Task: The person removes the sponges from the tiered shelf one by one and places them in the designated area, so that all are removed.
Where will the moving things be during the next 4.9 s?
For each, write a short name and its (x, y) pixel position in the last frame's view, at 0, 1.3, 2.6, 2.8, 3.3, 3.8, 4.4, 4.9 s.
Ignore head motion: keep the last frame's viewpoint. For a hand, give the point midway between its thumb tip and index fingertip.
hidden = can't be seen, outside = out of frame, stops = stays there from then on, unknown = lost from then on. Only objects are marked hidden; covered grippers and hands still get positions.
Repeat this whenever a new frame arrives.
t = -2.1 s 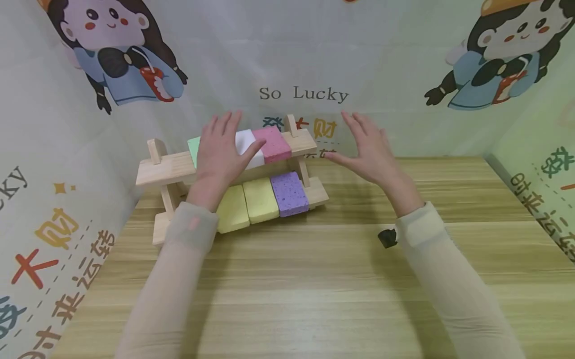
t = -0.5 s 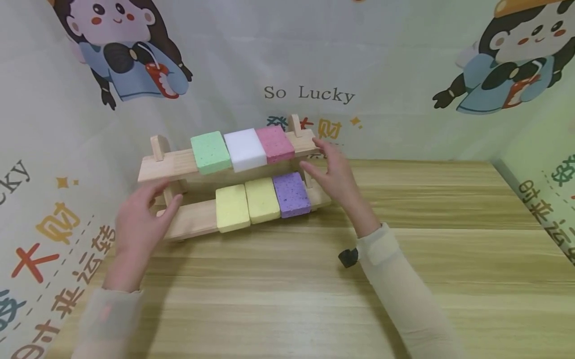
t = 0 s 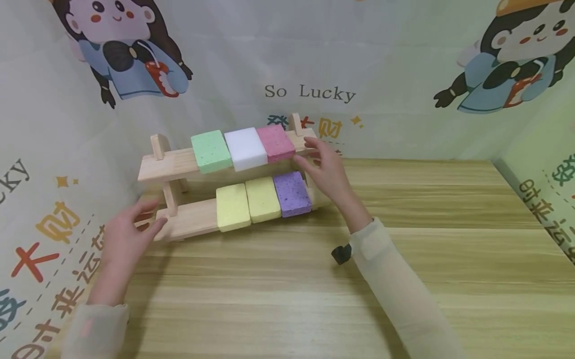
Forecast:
pink sponge: (276, 143) (276, 142) (285, 139) (289, 140) (304, 144) (322, 152) (346, 157) (356, 170)
left hand: (165, 208) (160, 223) stops
right hand: (292, 150) (285, 145) (294, 149) (298, 150) (312, 154) (329, 162) (349, 167) (357, 176)

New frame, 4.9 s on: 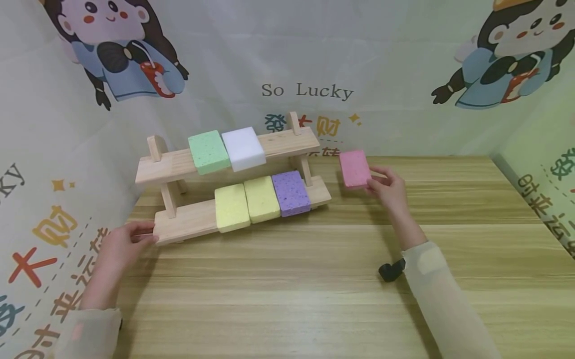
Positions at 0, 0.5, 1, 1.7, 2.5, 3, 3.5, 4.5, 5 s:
pink sponge: (355, 169) (358, 181) stops
right hand: (356, 174) (359, 182) (356, 189) (356, 191) (363, 179) (353, 159) (335, 147) (289, 145) (273, 150)

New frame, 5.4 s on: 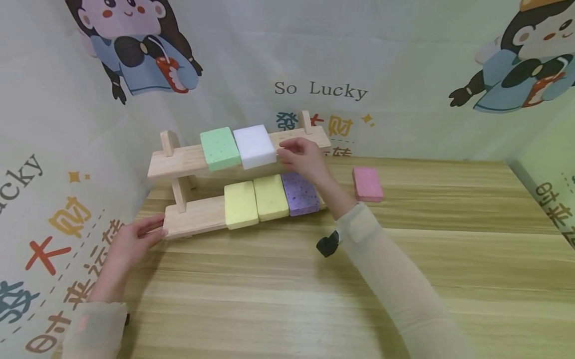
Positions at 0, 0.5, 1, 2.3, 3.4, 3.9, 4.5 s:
white sponge: (255, 146) (255, 146) (254, 143) (264, 137) (286, 142) (297, 142) (314, 140)
right hand: (274, 150) (267, 150) (266, 150) (276, 145) (296, 151) (307, 152) (322, 151)

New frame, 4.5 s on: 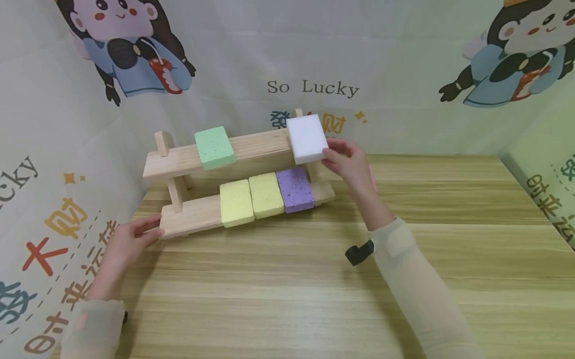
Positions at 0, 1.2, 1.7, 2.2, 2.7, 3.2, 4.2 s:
white sponge: (307, 138) (339, 137) (351, 138) (362, 139) (372, 142) (382, 148) (395, 161)
right hand: (316, 148) (345, 149) (356, 151) (366, 152) (374, 155) (382, 161) (393, 171)

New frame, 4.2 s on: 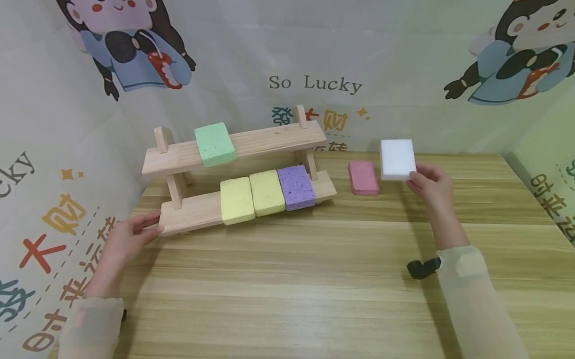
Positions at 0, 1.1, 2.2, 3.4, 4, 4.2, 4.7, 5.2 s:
white sponge: (398, 160) (401, 174) (398, 176) stops
right hand: (396, 169) (398, 180) (396, 183) (398, 183) (409, 173) (403, 168) (378, 159) (349, 151)

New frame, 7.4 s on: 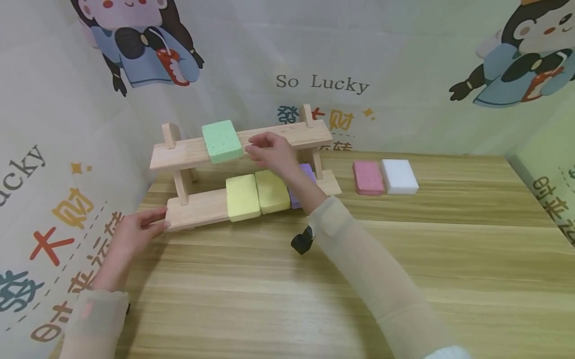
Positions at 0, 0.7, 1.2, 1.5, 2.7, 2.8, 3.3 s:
green sponge: (222, 142) (222, 142) (219, 142) (223, 142) (260, 150) (264, 151) (282, 149)
right hand: (245, 147) (236, 146) (237, 148) (241, 147) (278, 154) (282, 155) (298, 155)

